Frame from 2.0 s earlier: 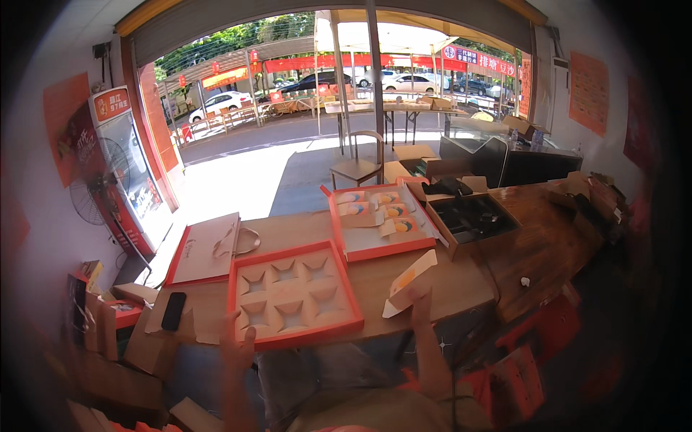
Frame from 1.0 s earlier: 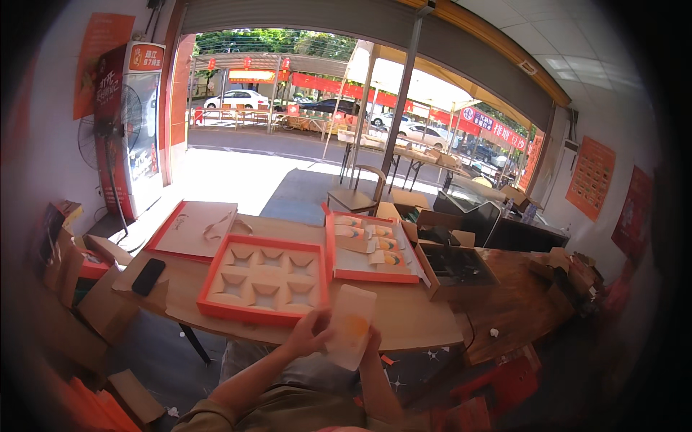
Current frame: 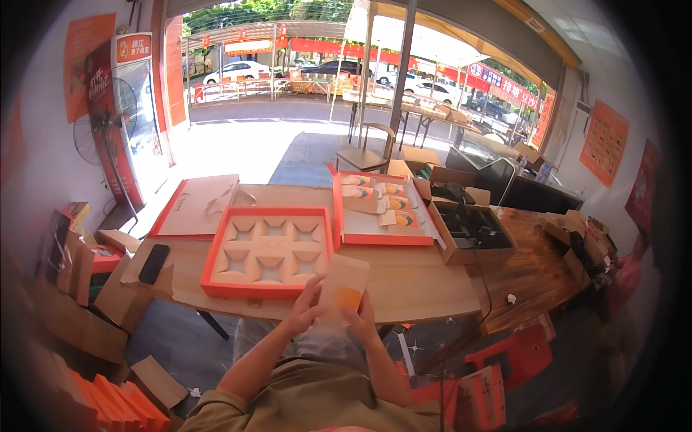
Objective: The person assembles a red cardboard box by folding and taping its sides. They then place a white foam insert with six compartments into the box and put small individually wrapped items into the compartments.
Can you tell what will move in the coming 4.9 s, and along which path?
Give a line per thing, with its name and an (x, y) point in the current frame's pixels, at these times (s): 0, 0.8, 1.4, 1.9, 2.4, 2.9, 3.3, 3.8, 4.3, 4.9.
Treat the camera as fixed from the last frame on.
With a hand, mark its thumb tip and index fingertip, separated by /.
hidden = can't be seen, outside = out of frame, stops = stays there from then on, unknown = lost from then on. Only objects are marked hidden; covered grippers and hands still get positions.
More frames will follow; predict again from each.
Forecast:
small carton with orange moon print: (343, 292) (321, 352) (316, 355) (315, 355) (317, 357) (317, 359) (323, 359) (323, 352) (324, 283) (313, 234)
left hand: (328, 307)/(325, 273) (307, 345)/(311, 334) (304, 344)/(296, 316) (296, 339)/(294, 319) (313, 358)/(310, 340) (316, 362)/(310, 341) (320, 365)/(320, 336) (318, 370)/(321, 338) (310, 291)/(315, 272) (310, 266)/(302, 221)
right hand: (342, 306)/(355, 277) (328, 361)/(330, 336) (325, 362)/(325, 332) (322, 364)/(327, 327) (322, 367)/(329, 328) (321, 367)/(328, 330) (324, 364)/(331, 336) (326, 366)/(342, 336) (337, 289)/(337, 259) (317, 246)/(327, 222)

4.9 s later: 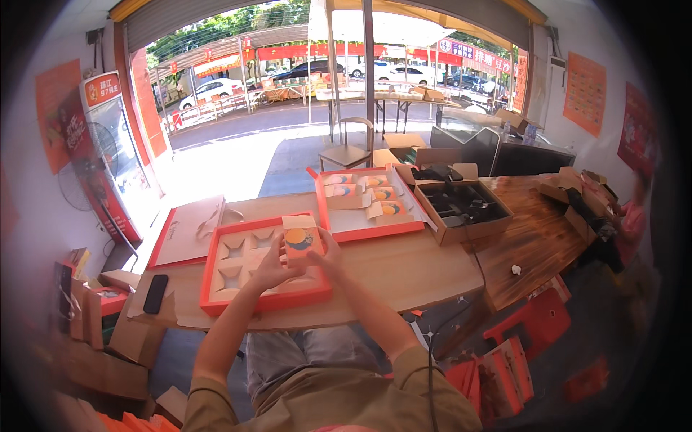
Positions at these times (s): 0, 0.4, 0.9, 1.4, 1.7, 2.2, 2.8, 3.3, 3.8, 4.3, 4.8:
small carton with orange moon print: (301, 240) (304, 248) (309, 246) (310, 246) (312, 246) (313, 249) (314, 243) (301, 248) (302, 247) (293, 243) (262, 251)
left hand: (302, 272)/(288, 228) (307, 274)/(291, 237) (288, 247)/(282, 224) (301, 255)/(296, 230) (307, 258)/(296, 231) (300, 244)/(298, 234) (314, 264)/(304, 233) (291, 245)/(283, 230) (277, 233)/(278, 224) (307, 258)/(269, 216) (266, 270)/(270, 228)
right hand: (306, 251)/(313, 225) (304, 264)/(313, 230) (312, 257)/(321, 237) (313, 259)/(314, 249) (312, 260)/(314, 249) (311, 256)/(322, 235) (326, 237)/(320, 232) (311, 254)/(306, 237) (314, 253)/(319, 225) (302, 267)/(308, 232) (313, 258)/(314, 238)

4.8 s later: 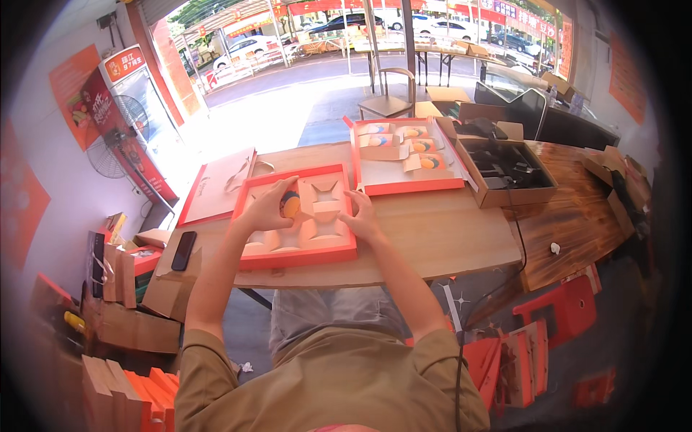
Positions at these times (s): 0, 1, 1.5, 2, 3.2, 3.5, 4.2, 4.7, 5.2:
small carton with orange moon print: (289, 204) (288, 233) (288, 233) (287, 234) (286, 234) (287, 234) (286, 234) (287, 233) (292, 232)
left hand: (293, 223)/(298, 180) (287, 246)/(298, 210) (296, 245)/(298, 210) (297, 249)/(297, 211) (294, 251)/(299, 214) (294, 251)/(299, 214) (295, 251)/(298, 213) (295, 251)/(299, 216) (304, 248)/(299, 213)

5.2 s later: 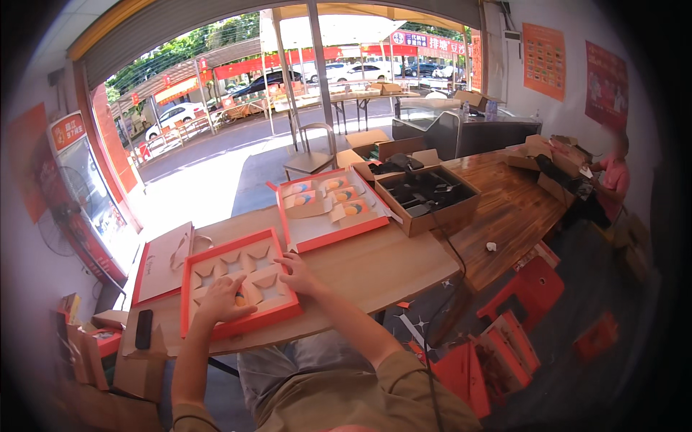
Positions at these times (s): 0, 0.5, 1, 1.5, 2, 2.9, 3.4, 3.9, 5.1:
left hand: (252, 311)/(242, 280) (246, 308)/(237, 278) (248, 308)/(238, 277) (247, 302)/(238, 287) (244, 290)/(233, 294) (235, 315)/(234, 282) (237, 314)/(236, 283) (235, 313)/(236, 283) (243, 307)/(240, 287)

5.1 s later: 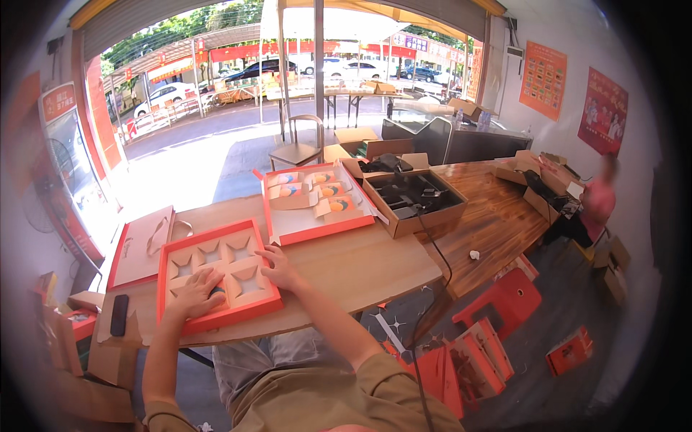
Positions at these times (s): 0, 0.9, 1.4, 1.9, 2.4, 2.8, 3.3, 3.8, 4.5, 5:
small carton with orange moon print: (333, 205) (332, 206) (340, 203) (319, 252) (276, 324) (279, 308) (287, 313) (287, 323) (286, 327) (288, 329)
left hand: (222, 296)/(220, 275) (258, 323)/(255, 307) (258, 322)/(254, 307) (267, 324)/(255, 304) (270, 333)/(253, 308) (276, 329)/(261, 302) (279, 318)/(273, 299) (266, 316)/(247, 290) (260, 316)/(269, 311) (262, 316)/(269, 311)
right hand: (262, 269)/(256, 250) (324, 217)/(340, 197) (337, 213)/(359, 193) (319, 272)/(318, 244) (304, 324)/(295, 293) (284, 326)/(292, 284) (293, 306)/(288, 285) (293, 313)/(286, 298) (289, 317)/(278, 291) (288, 320)/(276, 296)

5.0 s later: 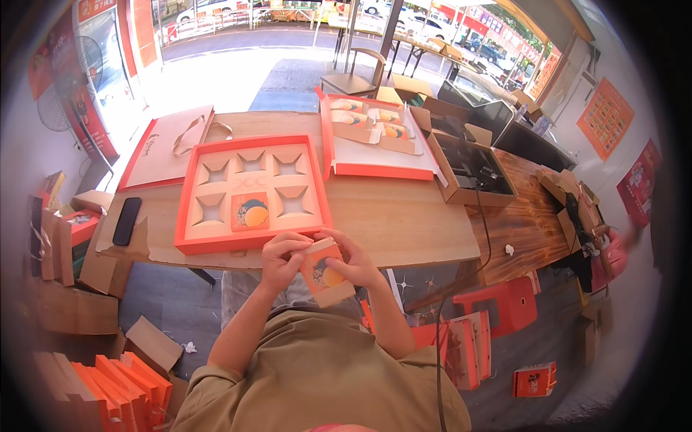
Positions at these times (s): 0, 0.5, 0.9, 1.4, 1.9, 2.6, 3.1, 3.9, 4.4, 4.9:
small carton with orange moon print: (327, 271) (327, 272) (330, 274) (338, 266) (327, 244) (322, 256) (318, 266) (317, 269) (320, 273) (323, 263)
left hand: (300, 250)/(310, 246) (310, 259)/(313, 246) (317, 264)/(318, 248) (323, 272)/(323, 242) (314, 262)/(302, 228) (310, 266)/(314, 237) (299, 257)/(305, 246) (300, 256)/(304, 252) (303, 267)/(310, 257) (316, 296)/(289, 241)
right hand: (327, 260)/(321, 230) (328, 262)/(322, 235) (329, 261)/(325, 243) (346, 244)/(338, 233) (341, 250)/(350, 215) (328, 260)/(332, 223) (323, 266)/(333, 228) (320, 273)/(321, 229) (319, 274)/(317, 246) (331, 258)/(328, 235)

